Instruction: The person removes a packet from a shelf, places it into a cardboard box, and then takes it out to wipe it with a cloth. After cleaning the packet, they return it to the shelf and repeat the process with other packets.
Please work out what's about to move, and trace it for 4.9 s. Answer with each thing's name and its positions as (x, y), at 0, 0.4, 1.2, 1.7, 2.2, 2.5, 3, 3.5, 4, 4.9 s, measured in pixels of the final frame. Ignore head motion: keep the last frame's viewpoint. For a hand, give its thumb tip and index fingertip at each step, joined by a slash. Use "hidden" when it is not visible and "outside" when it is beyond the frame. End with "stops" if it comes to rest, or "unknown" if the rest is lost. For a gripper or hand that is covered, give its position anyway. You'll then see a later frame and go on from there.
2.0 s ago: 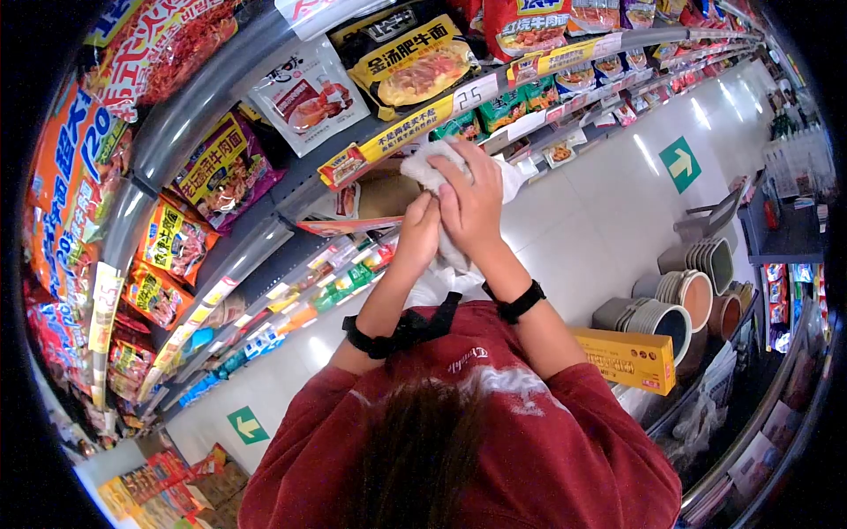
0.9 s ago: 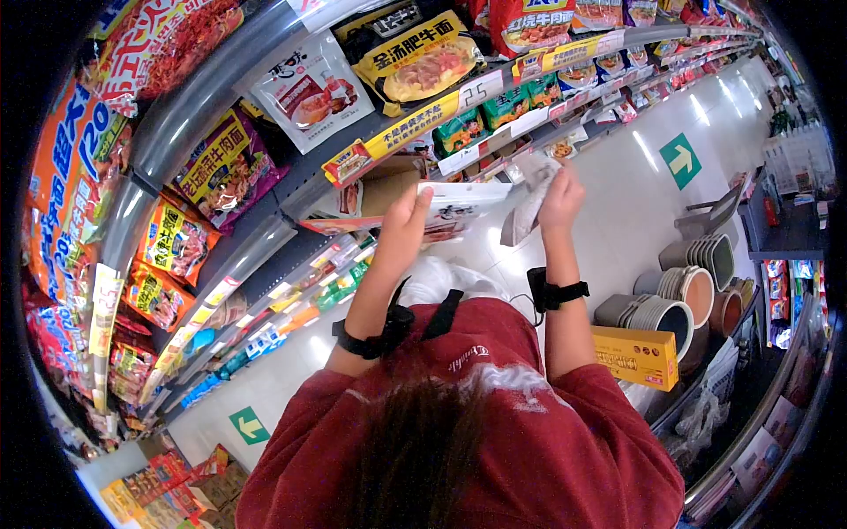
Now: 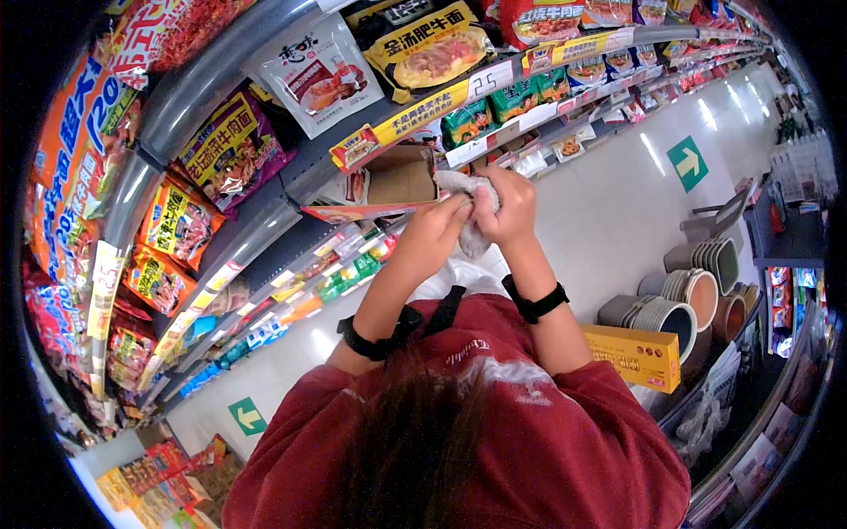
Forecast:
white cleaning cloth: (474, 209) (488, 214) (536, 194) (474, 224) (480, 221) (490, 224) (516, 211) (488, 231) (499, 221) (459, 157)
white and red seasoning packet: (450, 201) (465, 210) (433, 193) (434, 195) (454, 178) (437, 165) (407, 153) (458, 186) (464, 150) (428, 134)
left hand: (466, 205)/(466, 204) (456, 201)/(455, 198) (387, 175)/(401, 177) (384, 168)/(397, 157) (429, 169)/(435, 170) (410, 154)/(417, 150) (376, 152)/(382, 142) (425, 169)/(437, 169) (434, 167)/(449, 172) (429, 169)/(448, 155)
right hand: (470, 184)/(483, 178) (490, 186)/(499, 180) (582, 177)/(569, 155) (477, 201)/(488, 174) (495, 183)/(495, 171) (490, 205)/(494, 194) (522, 196)/(528, 182) (484, 194)/(492, 167) (500, 193)/(515, 171) (450, 195)/(485, 140)

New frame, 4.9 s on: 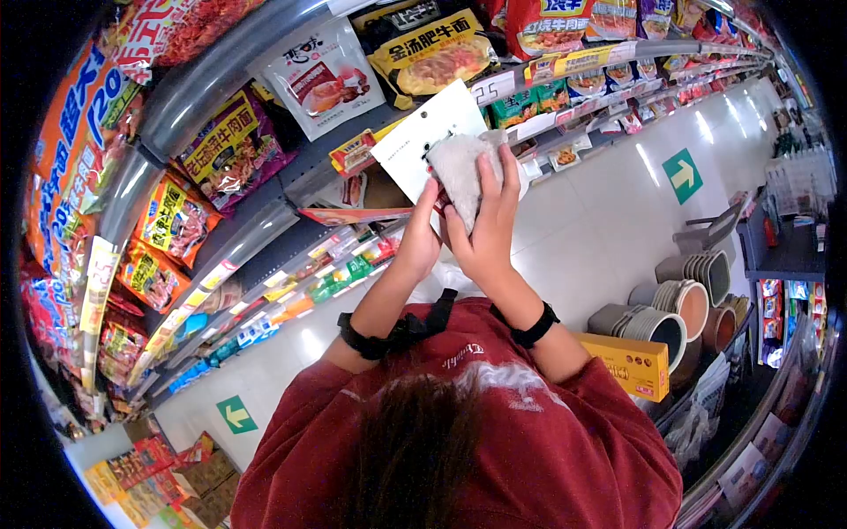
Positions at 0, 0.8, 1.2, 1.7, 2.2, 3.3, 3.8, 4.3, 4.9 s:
white cleaning cloth: (461, 168) (500, 214) (475, 214) (501, 194) (427, 146) (459, 215) (394, 198) (472, 210) (432, 162)
white and red seasoning packet: (430, 143) (419, 150) (407, 143) (414, 161) (408, 168) (365, 189) (381, 184) (415, 192) (466, 130)
left hand: (429, 177)/(449, 164) (370, 151)/(408, 137) (370, 153)/(408, 138) (375, 163)/(420, 154) (404, 172)/(438, 160) (324, 182)/(366, 166) (365, 198)/(393, 184) (365, 170)/(385, 162) (423, 178)/(443, 162)
right hand: (450, 204)/(487, 152) (504, 234)/(495, 204) (475, 247)/(457, 230) (515, 213)/(500, 192) (451, 176)/(449, 128) (469, 226)/(455, 199) (399, 209)/(391, 169) (449, 197)/(464, 168) (434, 182)/(442, 130)

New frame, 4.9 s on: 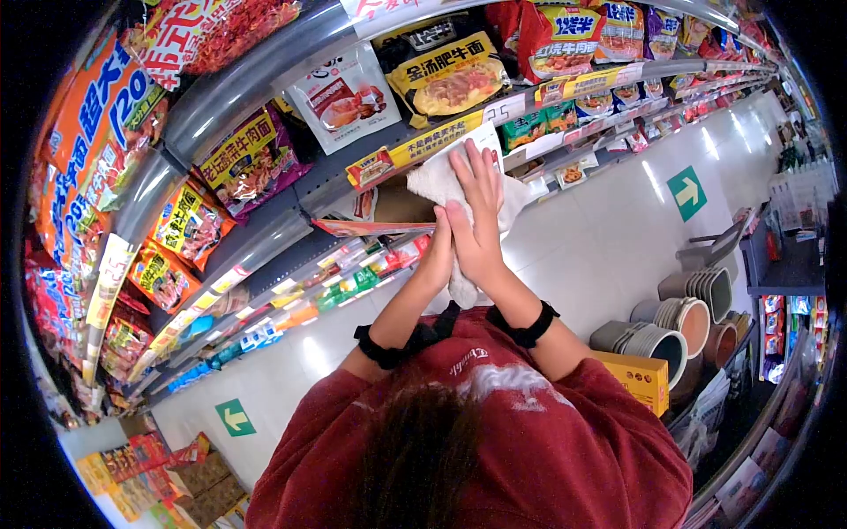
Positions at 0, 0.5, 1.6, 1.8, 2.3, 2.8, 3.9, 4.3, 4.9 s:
white cleaning cloth: (447, 183) (456, 190) (443, 242) (467, 248) (483, 258) (526, 254) (525, 260) (535, 259) (536, 263)
white and red seasoning packet: (479, 152) (432, 178) (400, 190) (429, 182) (437, 180) (314, 126) (341, 102) stops
left hand: (437, 197)/(456, 182) (448, 192)/(444, 168) (445, 225)/(421, 190) (446, 228)/(384, 167) (395, 206)/(389, 197) (301, 152)/(292, 144) (325, 139)/(298, 114) (348, 216)/(340, 209) (355, 232)/(335, 211)
right hand: (448, 202)/(457, 153) (462, 186)/(480, 147) (433, 251)/(436, 208) (454, 238)/(459, 206) (472, 233)/(479, 208) (519, 237)/(529, 224) (517, 247)/(526, 232) (528, 247)/(537, 232) (529, 251)/(537, 236)

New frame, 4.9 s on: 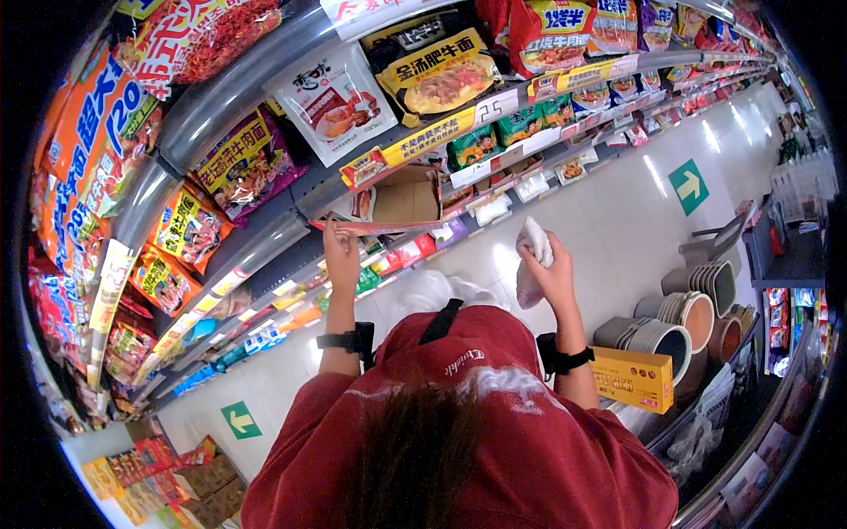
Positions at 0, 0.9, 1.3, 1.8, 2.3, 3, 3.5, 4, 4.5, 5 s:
white cleaning cloth: (532, 259) (534, 262) (534, 263) (523, 247) (510, 230) (435, 205) (495, 205) (436, 194) (507, 212) (449, 202)
white and red seasoning packet: (361, 205) (367, 201) (365, 201) (363, 204) (416, 204) (437, 182) (441, 215) (466, 176) (451, 207) (491, 185)
left hand: (352, 232)/(332, 212) (342, 198)/(345, 203) (331, 199)/(333, 193) (337, 196)/(335, 190) (368, 191)/(382, 183) (414, 193)/(440, 189) (413, 196)/(433, 200) (432, 202)/(440, 196) (425, 197)/(435, 196) (447, 215)/(453, 205)

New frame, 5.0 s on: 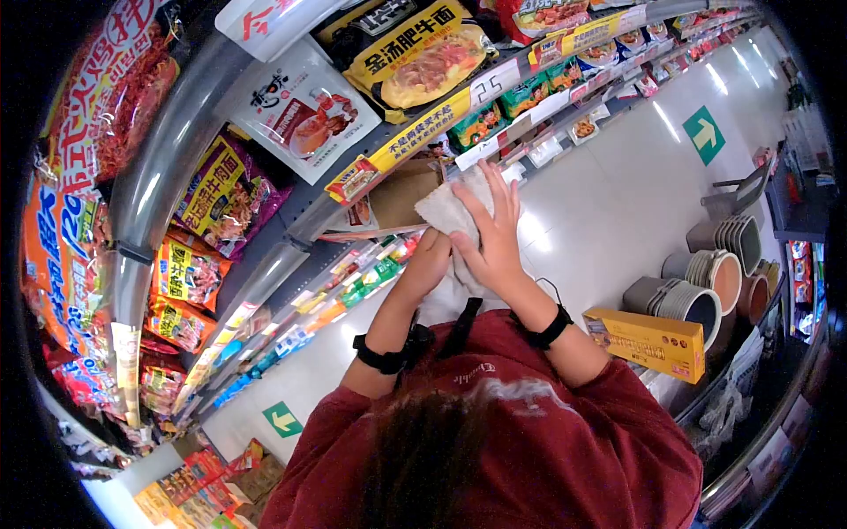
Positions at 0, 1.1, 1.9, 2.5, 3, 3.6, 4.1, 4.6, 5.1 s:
white cleaning cloth: (453, 212) (499, 235) (538, 221) (602, 68) (579, 125) (651, 102) (631, 71) (535, 69) (558, 151)
white and red seasoning packet: (500, 179) (443, 222) (429, 145) (499, 40) (531, 38) (531, 65) (517, 79) (499, 59) (506, 77)
left hand: (454, 222)/(459, 206) (405, 216)/(413, 196) (406, 170)/(418, 160) (476, 54)/(511, 45) (519, 69)/(551, 64) (514, 85)/(532, 72) (499, 93)/(518, 81) (497, 98)/(521, 85) (474, 96)/(499, 85)
right hand: (451, 228)/(457, 182) (477, 209)/(482, 182) (528, 213)/(533, 194) (602, 81)/(617, 35) (587, 149)/(581, 102) (656, 95)/(671, 69) (629, 66)/(649, 45) (547, 100)/(536, 47) (580, 174)/(557, 142)

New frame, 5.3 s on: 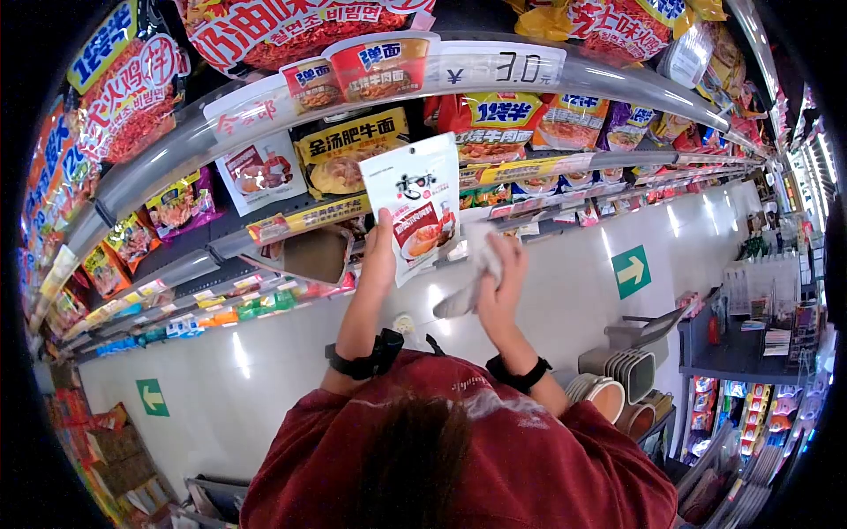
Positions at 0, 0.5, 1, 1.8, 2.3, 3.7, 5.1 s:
white cleaning cloth: (474, 264) (433, 218) (452, 227) (478, 245) (436, 255) (425, 284) (532, 302)
white and red seasoning packet: (414, 205) (445, 184) (463, 188) (450, 231) (427, 203) (411, 191) (257, 170)
left hand: (380, 204)/(408, 207) (407, 212)/(433, 211) (419, 209)/(448, 209) (412, 225)/(436, 230) (399, 226)/(435, 224) (396, 215)/(419, 203) (237, 174)/(213, 158)
right hand: (479, 271)/(481, 236) (438, 244)/(433, 201) (453, 245)/(451, 205) (492, 236)/(509, 199) (437, 279)/(441, 241) (437, 305)/(428, 274) (540, 306)/(545, 284)

